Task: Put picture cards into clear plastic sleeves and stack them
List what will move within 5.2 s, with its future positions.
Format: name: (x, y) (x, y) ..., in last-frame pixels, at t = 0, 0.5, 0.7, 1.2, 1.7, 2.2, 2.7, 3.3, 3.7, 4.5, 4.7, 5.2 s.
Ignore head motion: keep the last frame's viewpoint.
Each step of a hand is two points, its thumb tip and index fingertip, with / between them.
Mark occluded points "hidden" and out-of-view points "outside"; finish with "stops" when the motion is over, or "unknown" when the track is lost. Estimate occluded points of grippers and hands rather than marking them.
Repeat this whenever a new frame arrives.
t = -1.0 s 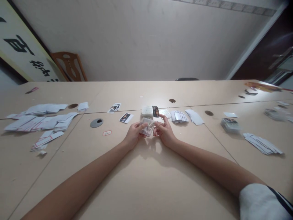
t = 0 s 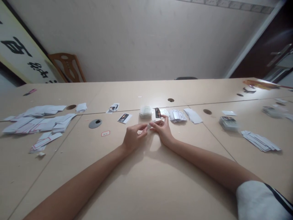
dark picture sticker: (157, 113) (157, 112) (157, 111) (153, 111) (155, 110) (155, 110) (154, 109) (158, 110) (152, 123) (148, 125) stops
left hand: (146, 129)/(149, 127) (146, 127)/(148, 125) (144, 124)/(145, 123) (141, 122)/(144, 120) (151, 132)/(150, 123) (148, 129)/(150, 122) (148, 129)/(147, 123) (150, 128)/(144, 124) (150, 129)/(144, 121) (149, 127)/(146, 122) (146, 125)/(144, 123) (146, 123)/(145, 123)
right hand: (151, 123)/(160, 115) (152, 122)/(159, 115) (153, 121)/(158, 114) (154, 120)/(154, 113) (153, 123)/(155, 112) (152, 124)/(154, 113) (154, 120)/(154, 112) (157, 118)/(160, 114) (154, 121)/(158, 125) (150, 125)/(153, 125) stops

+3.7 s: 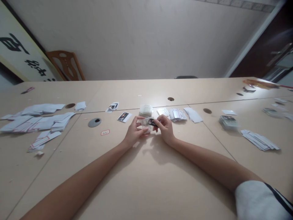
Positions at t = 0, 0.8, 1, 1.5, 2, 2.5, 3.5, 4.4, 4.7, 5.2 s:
left hand: (150, 128)/(144, 120) (149, 126)/(146, 121) (146, 124)/(144, 122) (146, 122)/(145, 122) stops
right hand: (154, 120)/(158, 123) (150, 124)/(153, 124) (151, 123)/(153, 124) (150, 123)/(153, 125) (150, 123)/(153, 125) stops

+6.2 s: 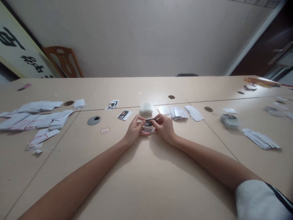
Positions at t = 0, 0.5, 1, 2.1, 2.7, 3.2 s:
clear plastic case: (149, 126) (150, 126) (149, 126) (150, 126) (148, 124) (151, 119)
dark picture sticker: (149, 122) (150, 121) (150, 121) (149, 121) (147, 119) (149, 116)
left hand: (148, 120)/(144, 121) (147, 119)/(143, 121) (147, 119)/(143, 121) (147, 120)/(143, 121) (147, 122)/(141, 118) (148, 128)/(143, 117)
right hand: (152, 120)/(155, 123) (155, 118)/(158, 121) (155, 119)/(157, 123) (155, 119)/(159, 124) (153, 119)/(152, 119) (148, 126)/(152, 112)

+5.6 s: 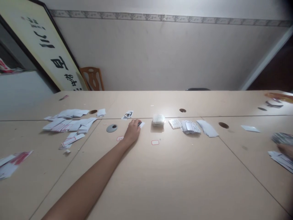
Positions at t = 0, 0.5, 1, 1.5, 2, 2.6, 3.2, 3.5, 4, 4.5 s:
dark picture sticker: (139, 123) (139, 123) (140, 125) (141, 125) (140, 125) (154, 130) (154, 130) (156, 128) (157, 132) (157, 133)
white sticker backing paper: (142, 125) (142, 125) (143, 127) (143, 127) (143, 126) (155, 130) (156, 131) (157, 131) (156, 135) (156, 136)
left hand: (138, 126)/(141, 123) (139, 127)/(140, 123) (141, 127)/(141, 123) (141, 127)/(142, 123) (142, 128)/(142, 123) (155, 131)/(155, 129) (156, 133)/(157, 130) (155, 132)/(156, 130) (156, 133)/(158, 133) (155, 134)/(157, 134)

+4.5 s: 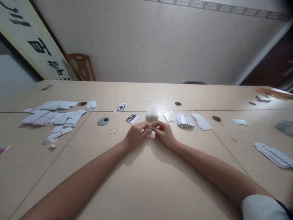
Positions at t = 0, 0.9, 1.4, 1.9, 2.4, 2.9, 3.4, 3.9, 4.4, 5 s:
left hand: (149, 127)/(151, 128) (149, 127)/(150, 128) (147, 127)/(148, 128) (149, 127)/(149, 128) (148, 127)/(147, 128) (149, 127)/(148, 127) (148, 127)/(147, 128) (145, 126)/(145, 124) (142, 123)/(143, 120) (147, 126)/(150, 127)
right hand: (151, 128)/(153, 128) (151, 127)/(152, 128) (151, 128)/(153, 129) (151, 129)/(152, 130) (152, 129)/(153, 128) (151, 129)/(154, 125) (152, 129)/(154, 126) (153, 131)/(153, 130) (155, 132)/(153, 130) (155, 122)/(156, 124)

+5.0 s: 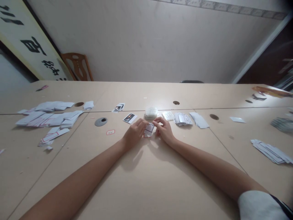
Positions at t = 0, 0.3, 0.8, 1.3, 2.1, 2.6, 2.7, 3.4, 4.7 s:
dark picture sticker: (149, 125) (146, 125) (144, 122) (141, 119) (141, 119) (145, 120) (147, 120) (169, 99) (159, 101)
white sticker backing paper: (149, 130) (147, 132) (152, 131) (154, 130) (184, 118) stops
clear plastic case: (151, 111) (151, 111) (151, 111) (151, 111) (151, 111) (151, 111) (151, 111) (151, 111) (158, 122)
left hand: (145, 126)/(148, 126) (143, 123)/(144, 122) (138, 121)/(139, 117) (136, 120)/(138, 116) (137, 120)/(138, 117) (141, 122)/(142, 118) (143, 123)/(145, 120) (147, 127)/(150, 123) (145, 126)/(148, 122)
right hand: (153, 122)/(154, 124) (152, 128)/(152, 125) (157, 128)/(156, 129) (159, 128)/(159, 125) (189, 117)/(188, 116) (159, 120)/(158, 125) (153, 119)/(151, 126) (164, 113)/(169, 101) (162, 118)/(163, 106)

